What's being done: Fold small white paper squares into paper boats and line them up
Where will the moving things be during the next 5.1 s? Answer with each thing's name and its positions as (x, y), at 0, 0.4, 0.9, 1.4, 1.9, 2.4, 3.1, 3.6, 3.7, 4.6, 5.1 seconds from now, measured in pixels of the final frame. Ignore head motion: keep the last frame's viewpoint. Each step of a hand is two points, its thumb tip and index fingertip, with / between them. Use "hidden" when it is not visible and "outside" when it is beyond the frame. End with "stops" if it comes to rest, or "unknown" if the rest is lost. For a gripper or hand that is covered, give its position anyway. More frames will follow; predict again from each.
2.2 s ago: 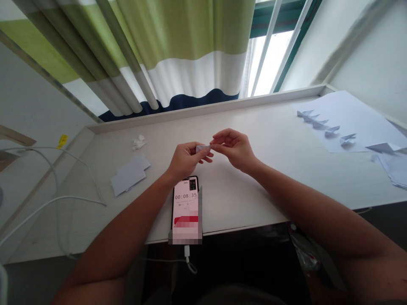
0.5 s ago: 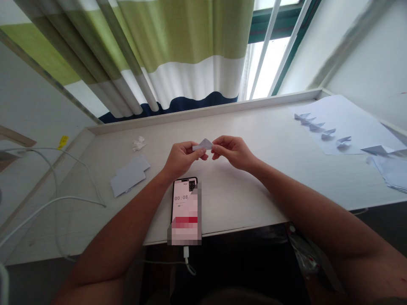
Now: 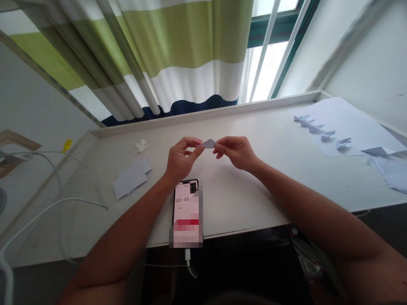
left hand: (205, 148)/(201, 145) (207, 148)/(203, 148) (207, 145)/(201, 146) (203, 145)/(198, 146) (203, 148)/(201, 145) (207, 148)/(201, 147) (204, 146)/(198, 143) (207, 148)/(202, 146) (207, 149)/(201, 147) (208, 153)/(204, 153) (209, 150)/(201, 155)

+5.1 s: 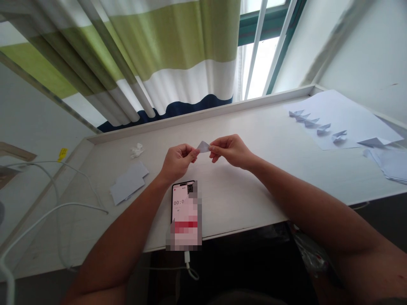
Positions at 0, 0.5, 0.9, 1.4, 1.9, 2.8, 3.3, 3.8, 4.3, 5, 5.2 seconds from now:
small folded white paper: (203, 147) (203, 149) (205, 147) (204, 153) (205, 151) (202, 151) (203, 146) (205, 157) (201, 154) (206, 153) (206, 151)
left hand: (203, 151)/(197, 156) (207, 155)/(200, 151) (206, 154)/(204, 144) (203, 152)/(208, 145) (206, 157)/(208, 146) (201, 148)/(201, 148) (209, 151)/(203, 148) (212, 158)/(210, 161) (202, 148)/(204, 151) (208, 153)/(211, 151) (208, 157)/(204, 147)
right hand: (205, 150)/(207, 152) (203, 154)/(203, 154) (204, 152)/(205, 152) (206, 151)/(205, 149) (206, 156)/(204, 151) (203, 150)/(204, 151) (202, 150)/(205, 140) (202, 152)/(206, 156) (203, 161)/(198, 155) (206, 149)/(210, 153) (206, 148)/(210, 152)

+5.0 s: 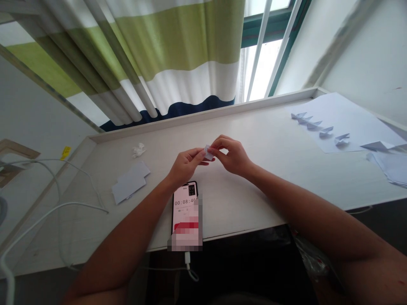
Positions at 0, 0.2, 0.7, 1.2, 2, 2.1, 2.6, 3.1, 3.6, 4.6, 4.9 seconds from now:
left hand: (210, 154)/(213, 152) (210, 157)/(206, 148) (207, 152)/(201, 154) (211, 156)/(206, 148) (211, 156)/(206, 155) (211, 155)/(206, 154) (209, 156)/(208, 152) (210, 153)/(207, 155) (207, 152)/(204, 146) (208, 153)/(205, 153) (209, 152)/(206, 153)
right hand: (208, 149)/(212, 154) (208, 149)/(212, 153) (206, 147)/(211, 152) (207, 149)/(211, 153) (204, 153)/(209, 155) (204, 153)/(209, 154) (203, 155)/(208, 149) (202, 157)/(208, 155) (203, 152)/(207, 159) stops

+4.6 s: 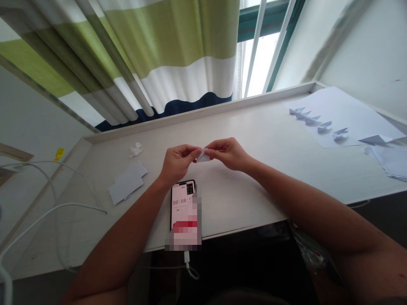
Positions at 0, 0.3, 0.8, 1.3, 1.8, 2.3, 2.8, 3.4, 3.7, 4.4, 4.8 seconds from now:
small folded white paper: (203, 156) (203, 156) (204, 157) (204, 156) (205, 155) (205, 154) (206, 154) (204, 149) (201, 146) stops
left hand: (205, 151)/(203, 151) (206, 150)/(203, 151) (205, 151)/(204, 151) (205, 150)/(203, 149) (205, 150)/(204, 150) (208, 152)/(203, 148) (210, 155)/(207, 156) (204, 151)/(205, 146) (199, 144)/(201, 141) (200, 149)/(195, 147) (205, 151)/(199, 149)
right hand: (202, 153)/(202, 155) (202, 152)/(203, 155) (202, 152)/(206, 156) (200, 152)/(203, 153) (203, 148)/(204, 154) (204, 149)/(205, 153) (202, 149)/(206, 155) (200, 148)/(202, 150) (202, 155)/(196, 146) (205, 152)/(196, 152) (203, 149)/(203, 150)

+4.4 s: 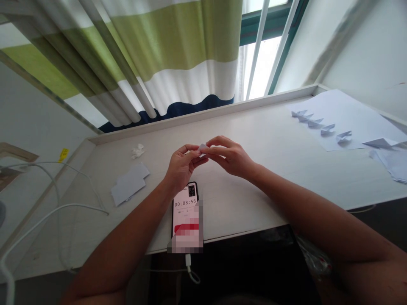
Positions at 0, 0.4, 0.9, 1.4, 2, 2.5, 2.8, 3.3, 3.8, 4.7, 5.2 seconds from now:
left hand: (202, 151)/(198, 149) (207, 153)/(202, 152) (206, 148)/(201, 148) (206, 147)/(203, 150) (209, 149)/(206, 155) (207, 151)/(204, 149) (208, 152)/(207, 149) (208, 153)/(208, 150) (211, 156)/(210, 154) (207, 153)/(206, 149) (208, 152)/(204, 146)
right hand: (207, 155)/(199, 154) (206, 151)/(205, 152) (203, 150)/(208, 148) (203, 149)/(205, 151) (203, 150)/(207, 156) (204, 152)/(206, 152) (204, 155)/(206, 151) (202, 155)/(204, 155) (206, 158)/(205, 158) (206, 151)/(204, 154) (204, 153)/(208, 147)

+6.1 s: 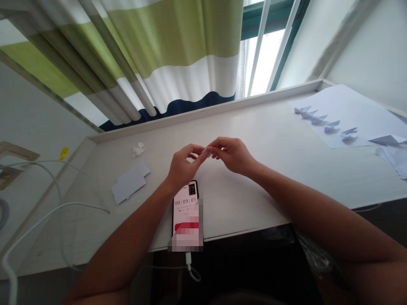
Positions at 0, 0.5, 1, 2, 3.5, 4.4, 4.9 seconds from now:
right hand: (204, 148)/(207, 154) (204, 146)/(205, 151) (205, 147)/(207, 151) (208, 140)/(212, 145) (205, 151)/(213, 147) (205, 150)/(209, 142) (204, 148)/(206, 149)

